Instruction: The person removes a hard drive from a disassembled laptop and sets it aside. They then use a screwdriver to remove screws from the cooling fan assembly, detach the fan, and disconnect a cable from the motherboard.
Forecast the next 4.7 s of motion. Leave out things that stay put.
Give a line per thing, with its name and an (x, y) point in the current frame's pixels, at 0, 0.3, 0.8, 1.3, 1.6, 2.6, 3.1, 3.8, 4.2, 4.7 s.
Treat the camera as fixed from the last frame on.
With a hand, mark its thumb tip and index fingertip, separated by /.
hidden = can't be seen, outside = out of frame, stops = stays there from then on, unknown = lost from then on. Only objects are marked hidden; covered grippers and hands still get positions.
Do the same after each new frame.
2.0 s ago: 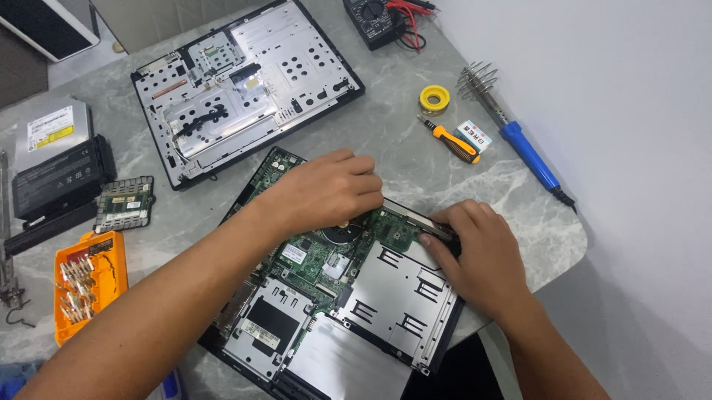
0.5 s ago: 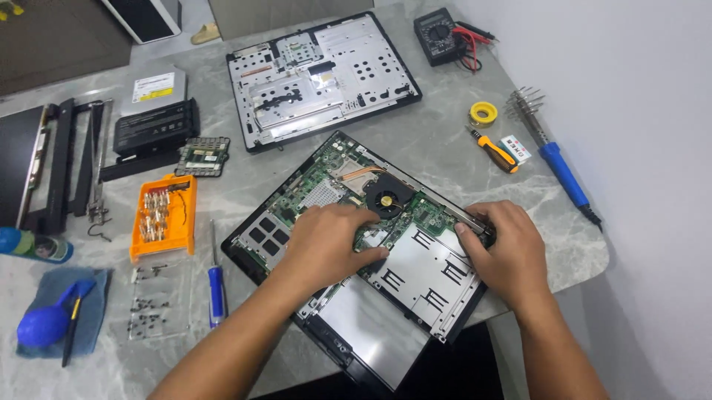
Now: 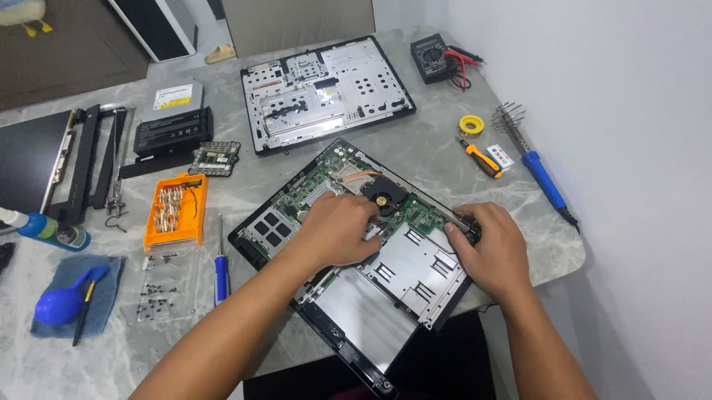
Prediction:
left hand: (377, 238)/(373, 222) (382, 233)/(375, 219) (377, 237)/(373, 224) (357, 246)/(371, 222) (361, 245)/(374, 219) (356, 240)/(373, 220) (354, 242)/(371, 220) (359, 251)/(373, 221) (372, 260)/(379, 229) (350, 246)/(360, 219)

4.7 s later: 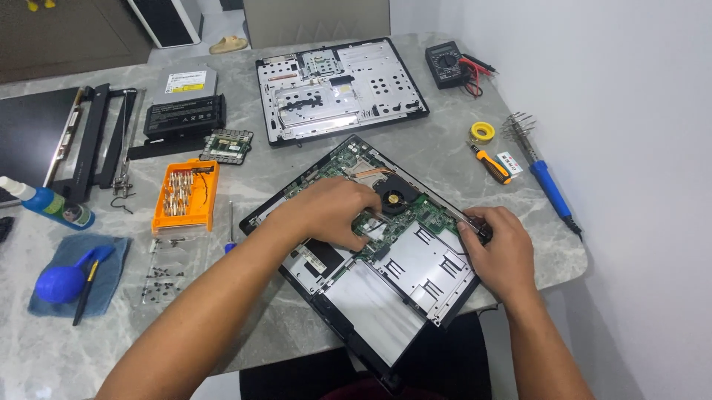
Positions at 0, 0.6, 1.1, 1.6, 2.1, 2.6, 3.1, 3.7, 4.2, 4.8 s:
small white-labelled circuit board with black cable: (375, 229) (374, 230) (380, 233) (398, 237) (397, 239) (385, 228) (393, 237) (393, 243) (389, 247) (355, 209)
left hand: (365, 241)/(375, 215) (365, 242)/(378, 213) (370, 244)/(387, 217) (386, 248)/(402, 219) (388, 250)/(399, 224) (377, 242)/(387, 217) (386, 249)/(388, 228) (393, 256)/(391, 236) (383, 265)/(393, 237) (353, 231)/(358, 196)
right hand: (461, 223)/(467, 212) (412, 218)/(416, 217) (418, 199)/(421, 200) (420, 197)/(419, 196) (421, 201)/(407, 190) (424, 205)/(426, 200) (426, 207)/(428, 208) (418, 207)/(421, 207) (418, 198)/(422, 191) (457, 213)/(466, 208)

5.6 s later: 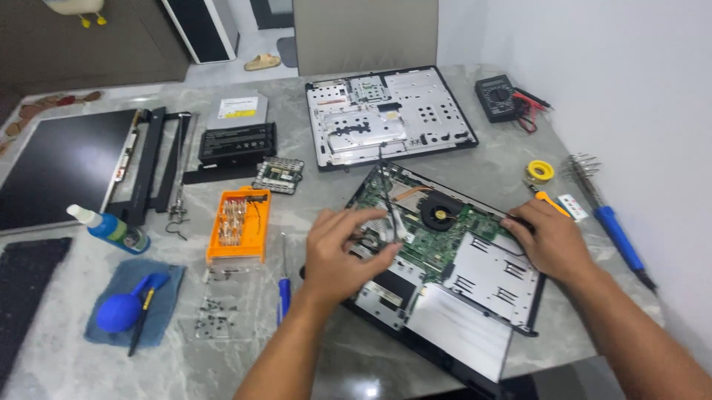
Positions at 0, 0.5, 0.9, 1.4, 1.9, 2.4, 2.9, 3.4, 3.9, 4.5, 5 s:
laptop base with green motherboard: (423, 273) (431, 268) (434, 256) (434, 256) (427, 267) (425, 270) (431, 274) (418, 264) stops
small white-labelled circuit board with black cable: (380, 231) (384, 227) (395, 221) (417, 223) (469, 193) (459, 190) (457, 188) (487, 177) (483, 180) stops
metal tweezers: hidden (364, 242) (374, 236) (380, 238) (319, 212) (328, 203) (304, 232) (278, 262) (297, 272) (291, 251) (290, 267)
left hand: (398, 246)/(387, 216) (395, 238)/(383, 213) (401, 228)/(390, 209) (407, 233)/(406, 211) (332, 224)/(319, 228) (333, 221)/(331, 230) (339, 228)/(329, 230) (309, 267)/(297, 276) (330, 287)/(314, 292) (297, 260)/(304, 278) (301, 277)/(290, 262)
right hand: (504, 222)/(508, 219) (499, 207)/(503, 192) (405, 229)/(401, 227) (425, 227)/(418, 212) (469, 192)/(468, 190) (460, 189)/(457, 183) (459, 184)/(456, 181) (489, 175)/(493, 178) (486, 179)/(480, 177) (478, 174)/(481, 180) (477, 176)/(480, 181)

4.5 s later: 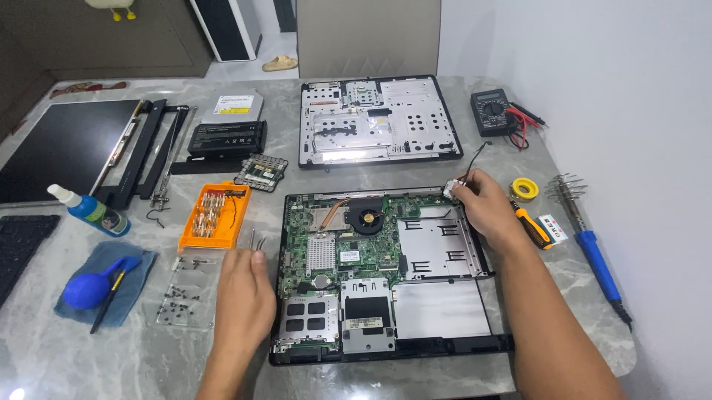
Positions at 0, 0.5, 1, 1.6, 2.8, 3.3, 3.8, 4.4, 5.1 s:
small white-labelled circuit board with black cable: (453, 189) (452, 190) (448, 193) (407, 218) (389, 216) (388, 213) (382, 213) (388, 206) (384, 214)
metal tweezers: (257, 246) (258, 262) (256, 270) (253, 281) stops
left hand: (256, 255)/(265, 274) (263, 272)/(255, 257) (259, 266)/(256, 257) (395, 218)/(398, 194) (390, 222)/(386, 206) (379, 216)/(383, 201) (376, 215)/(379, 202) (381, 214)/(385, 193) (384, 223)/(386, 200)
right hand: (453, 184)/(455, 191) (452, 186)/(455, 192) (450, 190)/(452, 195) (405, 215)/(403, 210) (397, 223)/(401, 204) (399, 212)/(401, 204) (395, 224)/(396, 207) (400, 208)/(395, 204) (390, 220)/(386, 197)

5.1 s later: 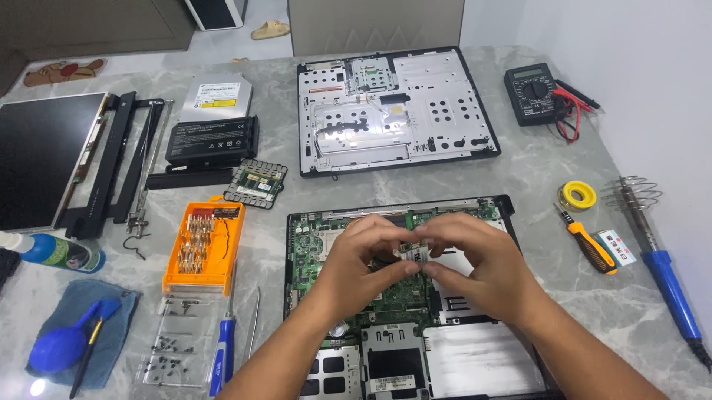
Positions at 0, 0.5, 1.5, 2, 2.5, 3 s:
small white-labelled circuit board with black cable: (415, 254) (417, 253) (416, 244) (420, 250) (421, 253) (426, 263)
left hand: (415, 266)/(416, 235) (422, 265)/(419, 234) (408, 253)/(408, 231) (408, 253)/(415, 242) (403, 251)/(404, 253) (409, 256)/(423, 264)
right hand: (423, 262)/(417, 234) (428, 262)/(428, 235) (427, 255)/(425, 227) (427, 262)/(425, 236) (439, 253)/(427, 247) (430, 274)/(423, 247)

